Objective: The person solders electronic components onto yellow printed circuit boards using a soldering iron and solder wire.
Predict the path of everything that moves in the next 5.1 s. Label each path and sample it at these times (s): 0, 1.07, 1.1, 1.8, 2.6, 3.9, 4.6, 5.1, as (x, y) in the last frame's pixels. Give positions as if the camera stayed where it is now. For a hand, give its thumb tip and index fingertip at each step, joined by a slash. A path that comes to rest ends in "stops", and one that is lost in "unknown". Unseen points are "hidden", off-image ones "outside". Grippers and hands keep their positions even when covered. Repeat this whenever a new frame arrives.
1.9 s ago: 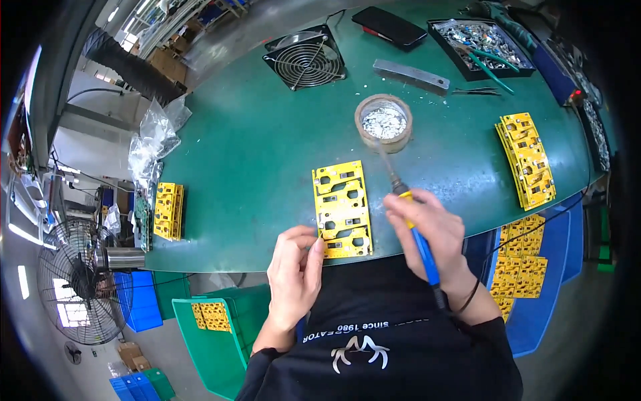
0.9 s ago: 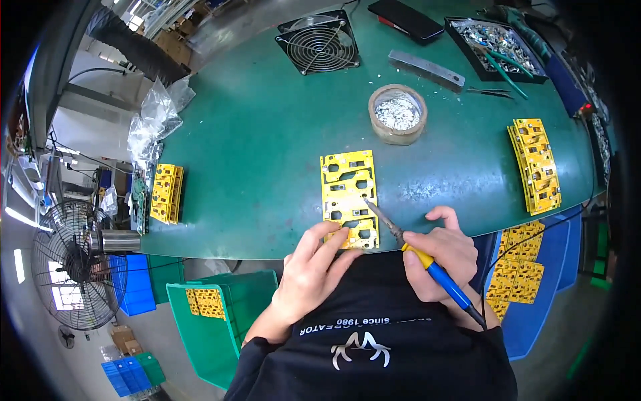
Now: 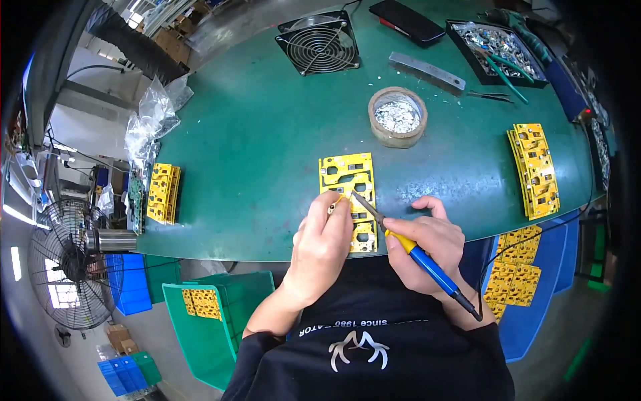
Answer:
blue and yellow soldering iron: (413, 251) (411, 254) (412, 254) (439, 202) (411, 264) (403, 270) (416, 258) (440, 205)
yellow circuit board: (348, 203) (347, 203) (347, 203) (334, 174) (335, 174) (334, 174) (334, 174) (340, 202)
left hand: (345, 213)/(347, 201) (334, 234)/(342, 194) (334, 235)/(342, 194) (328, 194)/(327, 170) (340, 230)/(339, 222) (327, 240)/(335, 208) (325, 240)/(334, 208) (361, 253)/(365, 237)
right hand: (394, 237)/(389, 223) (390, 242)/(385, 229) (392, 241)/(387, 227) (420, 190)/(429, 164) (391, 252)/(387, 240) (380, 256)/(380, 245) (394, 246)/(394, 233) (417, 192)/(426, 169)

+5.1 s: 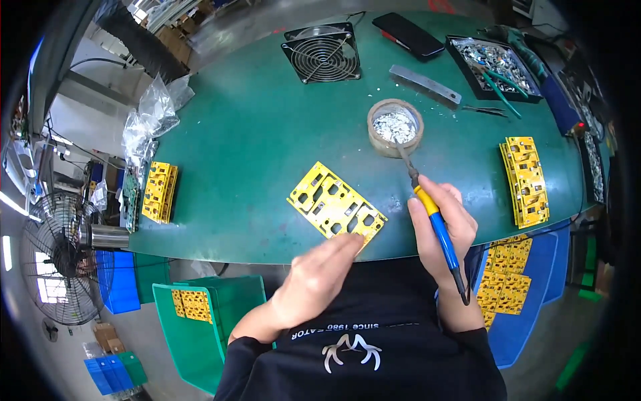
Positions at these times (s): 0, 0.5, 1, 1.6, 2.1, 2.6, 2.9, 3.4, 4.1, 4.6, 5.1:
blue and yellow soldering iron: (433, 213) (432, 226) (427, 230) (419, 242) (409, 263) (406, 257) (406, 257) (404, 259) (412, 261) (404, 277) (402, 277)
yellow circuit board: (337, 208) (337, 216) (308, 219) (341, 217) (340, 216) (340, 216) (340, 216) (340, 216) (332, 193) stops
left hand: (355, 258)/(360, 242) (333, 195)/(337, 181) (283, 207)/(279, 200) (326, 220)/(315, 210) (334, 228)/(336, 220) (342, 231)/(339, 218) (342, 228)/(342, 216) (342, 232)/(340, 209) (331, 206)/(329, 186) (327, 242)/(329, 236) (335, 245)/(336, 235)
right hand: (411, 200)/(420, 179) (410, 213)/(418, 193) (406, 217)/(414, 197) (397, 231)/(402, 210) (389, 253)/(385, 237) (384, 246)/(383, 232) (382, 246)/(381, 232) (381, 248)/(383, 234) (394, 250)/(391, 234) (386, 266)/(381, 253) (383, 266)/(378, 252)

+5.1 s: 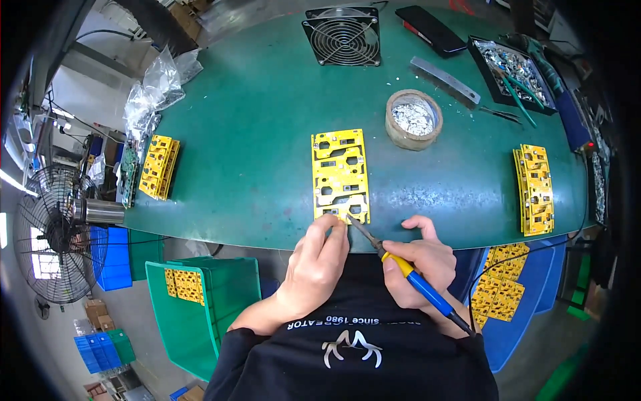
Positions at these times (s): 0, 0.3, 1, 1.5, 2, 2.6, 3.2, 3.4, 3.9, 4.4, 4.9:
blue and yellow soldering iron: (409, 273) (406, 273) (405, 279) (429, 260) (433, 221) (368, 220) (357, 210) (365, 211) (543, 236) (553, 234) (512, 239)
yellow circuit board: (340, 176) (340, 176) (340, 176) (341, 177) (349, 190) (349, 191) (352, 188) (359, 196) (531, 185) (540, 190) (543, 192)
stack of yellow circuit boards: (159, 167) (159, 167) (159, 167) (159, 167) (159, 167) (159, 167) (162, 167) (181, 165) (253, 164) stops
left hand: (341, 234)/(343, 223) (339, 236)/(341, 221) (325, 245)/(340, 212) (326, 244)/(341, 213) (349, 245)/(351, 225) (158, 193)/(125, 183) (161, 188)/(142, 179) (180, 190)/(156, 179) (236, 215)/(201, 177) (236, 210)/(203, 173) (257, 209)/(224, 178)
right hand: (390, 259)/(387, 245) (385, 259)/(384, 246) (384, 264)/(384, 250) (408, 242)/(411, 226) (412, 210)/(418, 190) (331, 261)/(356, 202) (336, 235)/(353, 189) (342, 237)/(359, 190) (510, 237)/(557, 207) (529, 229)/(563, 206) (491, 238)/(517, 206)

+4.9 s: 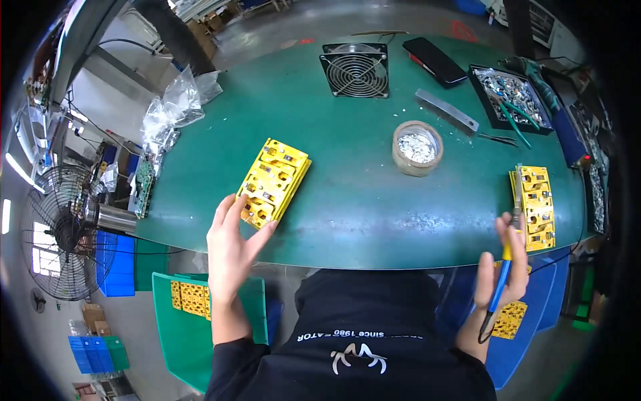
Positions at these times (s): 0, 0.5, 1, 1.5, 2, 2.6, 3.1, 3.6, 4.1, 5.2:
blue and yellow soldering iron: (508, 253) (416, 257) (395, 251) (435, 235) (413, 273) (410, 272) (407, 273) (410, 274) (424, 265) (418, 266)
yellow circuit board: (270, 182) (339, 211) (358, 223) stops
left hand: (272, 228)/(243, 197) (330, 257)/(307, 223) (345, 272)/(334, 246) (342, 232)/(344, 227) (355, 228)/(358, 218) (357, 230)/(360, 218) (353, 233)/(358, 216) (340, 250)/(354, 216) (347, 240)/(357, 216) (358, 229)/(357, 226)
right hand: (488, 254)/(511, 222) (394, 269)/(404, 240) (379, 260)/(384, 230) (417, 228)/(427, 207) (396, 264)/(397, 249) (392, 260)/(394, 246) (390, 261)/(392, 247) (393, 261)/(395, 249) (405, 251)/(410, 237) (398, 253)/(399, 243)

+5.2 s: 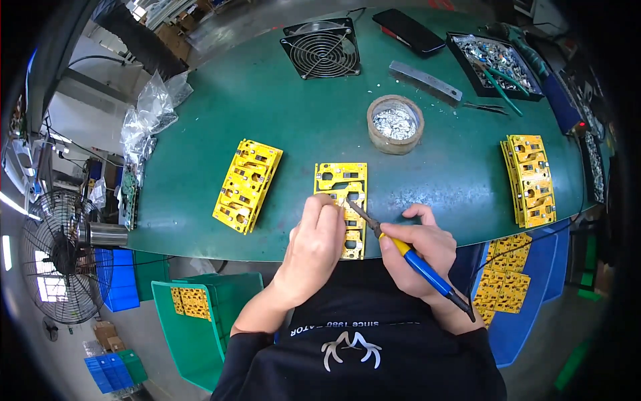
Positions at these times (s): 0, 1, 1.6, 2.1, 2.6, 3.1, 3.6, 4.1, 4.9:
blue and yellow soldering iron: (407, 253) (402, 255) (413, 255) (434, 204) (430, 203) (407, 264) (401, 264) (396, 263) (393, 266)
yellow circuit board: (340, 211) (340, 210) (339, 210) (338, 208) (323, 178) stops
left hand: (341, 217)/(338, 214) (328, 223)/(338, 202) (318, 239)/(335, 202) (321, 234)/(335, 198) (312, 207)/(309, 199) (327, 232)/(324, 229) (329, 230)/(329, 221) (332, 232)/(332, 223) (319, 239)/(326, 213)
right hand: (385, 240)/(384, 229) (379, 242)/(382, 233) (389, 241)/(390, 232) (417, 194)/(425, 172) (411, 194)/(418, 171) (386, 251)/(382, 241) (375, 253)/(375, 241) (371, 255)/(372, 242) (367, 256)/(369, 244)

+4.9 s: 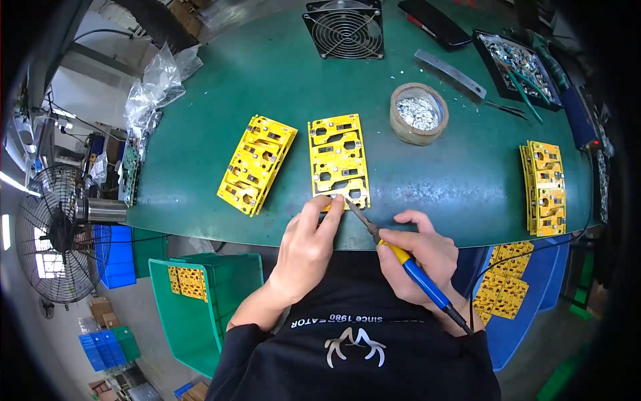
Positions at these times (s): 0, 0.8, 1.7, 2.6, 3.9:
blue and yellow soldering iron: (406, 261) (418, 260) (447, 220) (405, 239) (428, 242)
yellow circuit board: (339, 162) (338, 162) (341, 198) (357, 208) (355, 205)
left hand: (328, 225)/(338, 199) (324, 230)/(338, 198) (335, 174)/(342, 155) (334, 221)/(327, 202) (349, 211)/(354, 196)
right hand: (380, 248)/(384, 236) (392, 242)/(395, 232) (425, 205)/(437, 183) (385, 233)/(392, 207) (404, 228)/(412, 212)

